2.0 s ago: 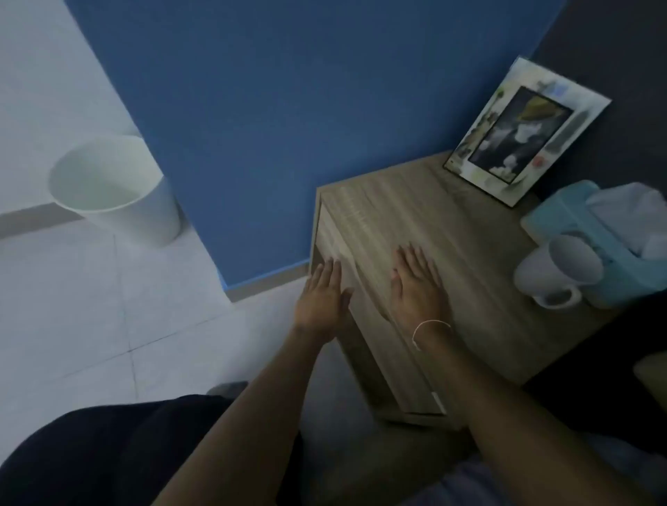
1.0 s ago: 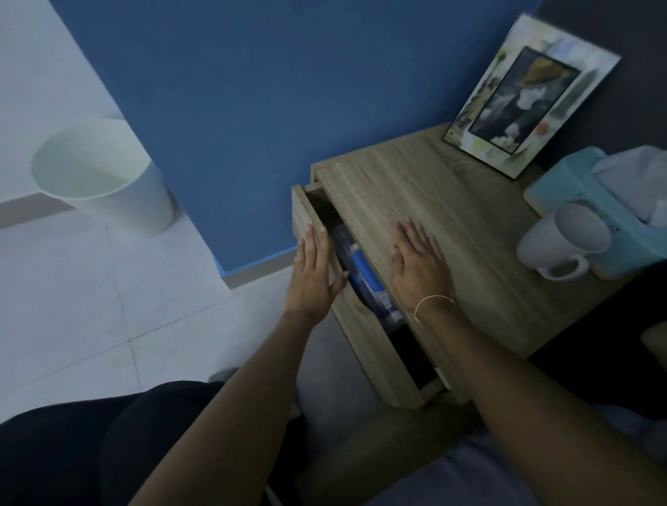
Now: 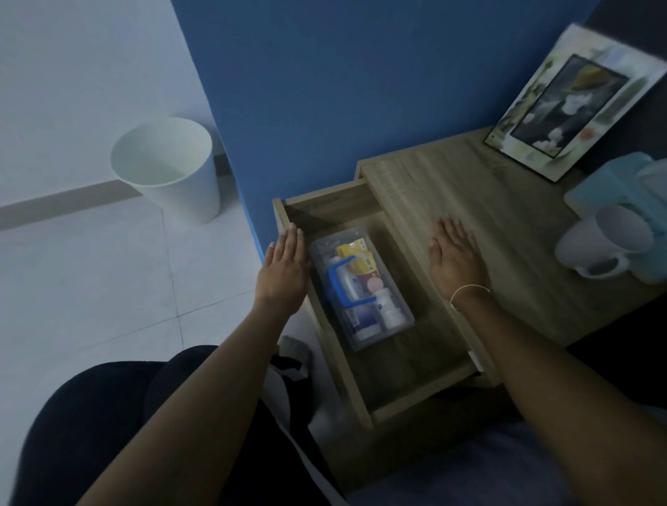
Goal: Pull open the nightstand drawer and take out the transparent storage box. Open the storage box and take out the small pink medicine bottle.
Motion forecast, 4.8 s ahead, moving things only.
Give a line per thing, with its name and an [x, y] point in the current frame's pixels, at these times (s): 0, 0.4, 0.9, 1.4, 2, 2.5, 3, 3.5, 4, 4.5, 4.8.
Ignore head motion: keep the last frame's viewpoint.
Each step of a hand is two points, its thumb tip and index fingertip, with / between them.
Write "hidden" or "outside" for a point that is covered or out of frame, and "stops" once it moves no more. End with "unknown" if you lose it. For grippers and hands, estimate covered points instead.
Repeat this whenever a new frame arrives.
transparent storage box with blue handle: [361, 287] [361, 287] [361, 287] [361, 287] [347, 281] [351, 279] [367, 215] [440, 208] [461, 189] [473, 169] [482, 159]
left hand: [308, 259]/[297, 226] [296, 264]/[289, 230] [297, 263]/[287, 232] [311, 262]/[294, 224] [355, 242]/[341, 217] [362, 240]/[337, 233] [369, 158]/[338, 148] [428, 167]/[400, 152] [431, 193]/[427, 158] [450, 169]/[444, 135] [461, 158]/[456, 126]
right hand: [435, 239]/[441, 219] [433, 243]/[443, 221] [433, 243]/[443, 221] [386, 268]/[400, 240] [328, 336]/[380, 278] [331, 335]/[378, 274] [356, 284]/[416, 199] [454, 259]/[490, 177] [464, 219]/[501, 188] [480, 194]/[514, 165] [489, 184]/[523, 155]

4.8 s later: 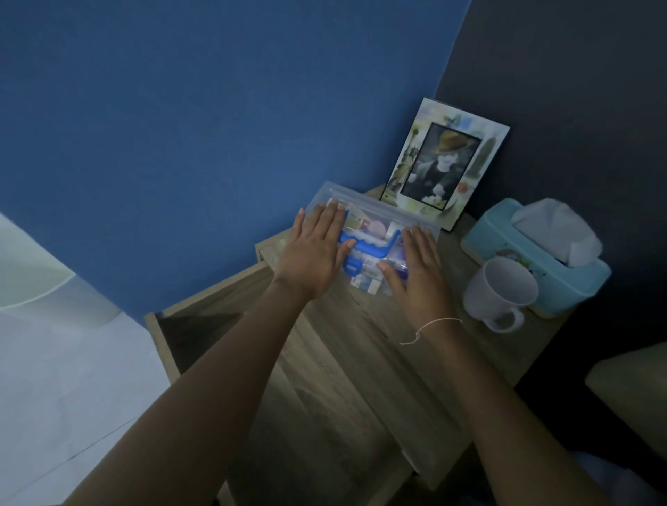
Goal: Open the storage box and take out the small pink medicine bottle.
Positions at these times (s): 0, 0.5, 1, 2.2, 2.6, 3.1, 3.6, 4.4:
left hand: [349, 240]/[340, 206] [352, 235]/[341, 202] [344, 248]/[330, 208] [350, 252]/[353, 266] [347, 278]/[330, 260] [322, 231]/[301, 197] [335, 204]/[323, 176] [337, 214]/[327, 186]
right hand: [383, 260]/[408, 226] [383, 257]/[408, 224] [382, 263]/[407, 223] [395, 276]/[405, 232] [397, 277]/[405, 233] [427, 256]/[437, 232] [429, 204]/[466, 176] [416, 219]/[447, 203]

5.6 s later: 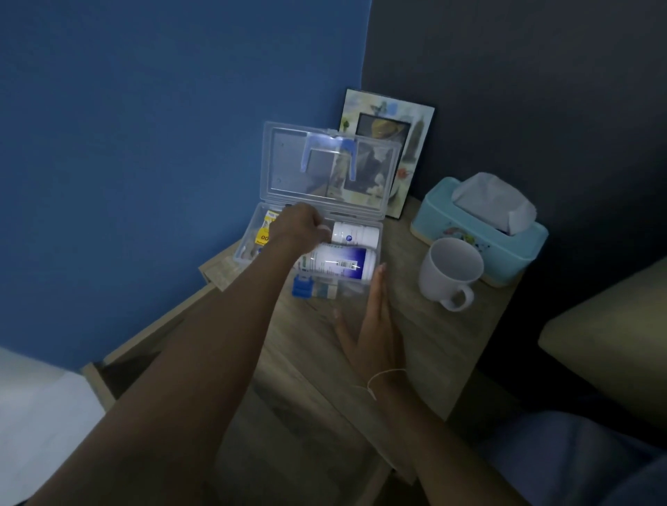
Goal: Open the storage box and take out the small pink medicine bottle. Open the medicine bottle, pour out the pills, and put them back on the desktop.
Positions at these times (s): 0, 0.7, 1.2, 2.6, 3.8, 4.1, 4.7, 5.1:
pink medicine bottle cap: hidden [314, 237] [328, 367] [343, 370] [332, 341] [330, 352] [363, 365] [359, 367]
small clear medicine bottle with pills: hidden [313, 245] [330, 380] [348, 381] [359, 374] [385, 365] [391, 374] [391, 375]
left hand: [329, 235]/[323, 234] [322, 243]/[314, 227] [338, 387]/[329, 358] [354, 383]/[344, 356] [344, 349]/[329, 341] [337, 365]/[333, 338] [370, 376]/[361, 355] [366, 379]/[359, 355]
right hand: [334, 309]/[382, 268] [335, 312]/[380, 266] [337, 382]/[332, 362] [354, 370]/[330, 367] [359, 383]/[351, 347] [371, 371]/[380, 350] [373, 385]/[384, 361] [375, 387]/[386, 360]

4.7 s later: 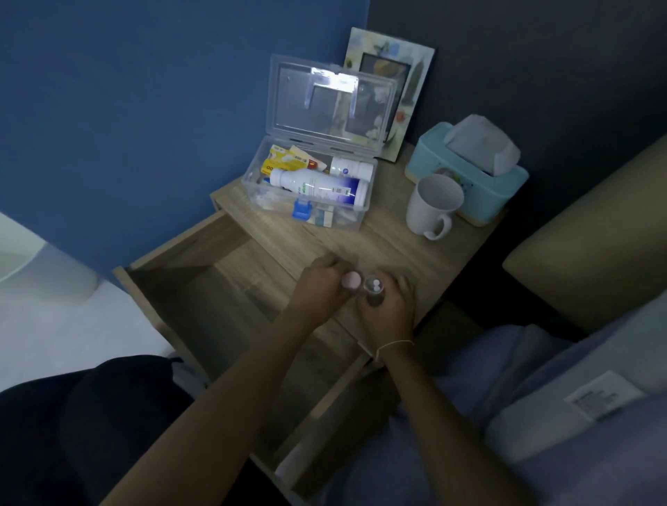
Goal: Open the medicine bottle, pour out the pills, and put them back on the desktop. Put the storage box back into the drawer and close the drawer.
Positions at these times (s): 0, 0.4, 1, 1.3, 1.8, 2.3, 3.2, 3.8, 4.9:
white mug: [434, 204] [434, 204] [434, 204] [434, 204] [433, 202] [420, 216] [403, 247] stops
left hand: [356, 285]/[350, 270] [352, 286]/[348, 269] [353, 285]/[350, 272] [350, 249]/[344, 204] [352, 241]/[339, 197] [338, 236]/[338, 197] [336, 237]/[339, 196] [315, 250]/[306, 207] [280, 123]/[268, 107]
right hand: [358, 294]/[370, 277] [360, 295]/[371, 276] [359, 291]/[376, 267] [407, 245]/[434, 228] [441, 217]/[432, 229] [426, 236]/[418, 242] [411, 273]/[411, 272] [370, 258]/[395, 228] [370, 95]/[387, 100]

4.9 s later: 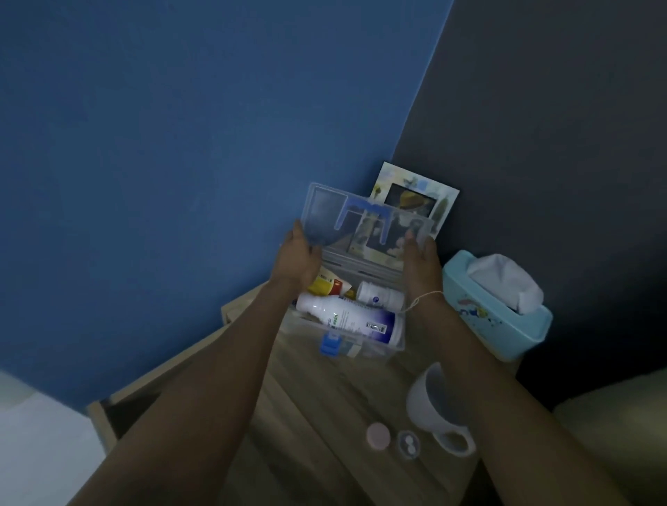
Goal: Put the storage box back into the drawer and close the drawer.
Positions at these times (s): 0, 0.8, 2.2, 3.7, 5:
transparent storage box with blue handle: [349, 303] [341, 310] [344, 308] [343, 311] [234, 453]
left hand: [313, 245]/[301, 225] [311, 297]/[284, 268] [333, 340]/[324, 300] [292, 285]/[268, 262] [138, 400]/[146, 374]
right hand: [410, 232]/[420, 233] [361, 324]/[397, 285] [365, 351]/[400, 287] [396, 297]/[411, 287] [301, 445]/[318, 407]

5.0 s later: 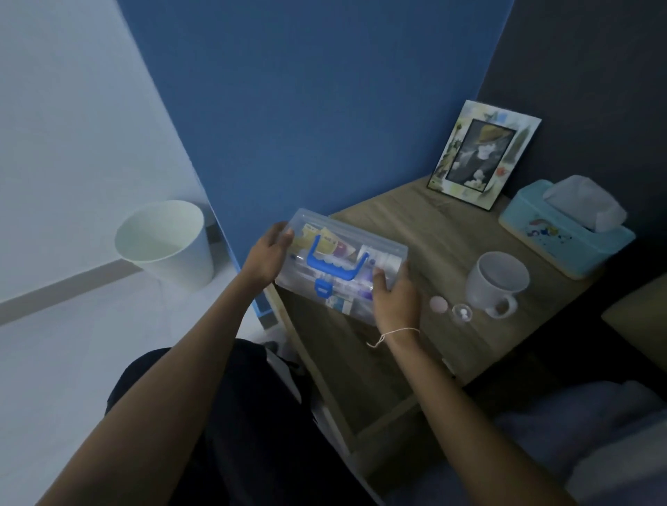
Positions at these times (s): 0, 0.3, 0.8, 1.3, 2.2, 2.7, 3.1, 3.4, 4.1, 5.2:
wooden nightstand drawer: [354, 349] [354, 349] [354, 349] [354, 349] [354, 349] [354, 349] [354, 349] [353, 342] [369, 330] [373, 306]
transparent storage box with blue handle: [339, 266] [339, 281] [337, 301] [343, 312] [336, 311] [338, 310] [338, 310] [338, 310] [338, 310] hidden
left hand: [291, 228]/[291, 225] [288, 251]/[293, 245] [304, 262]/[305, 253] [336, 295]/[320, 269] [334, 301]/[331, 272] [320, 279]/[309, 254] [297, 275]/[273, 257] [299, 278]/[274, 262] [323, 268]/[300, 251] [349, 253]/[342, 237]
right hand: [379, 266]/[392, 257] [364, 291]/[398, 272] [354, 324]/[388, 308] [351, 338]/[381, 324] [346, 332]/[367, 308] [350, 274]/[364, 254] [376, 247]/[383, 230] stops

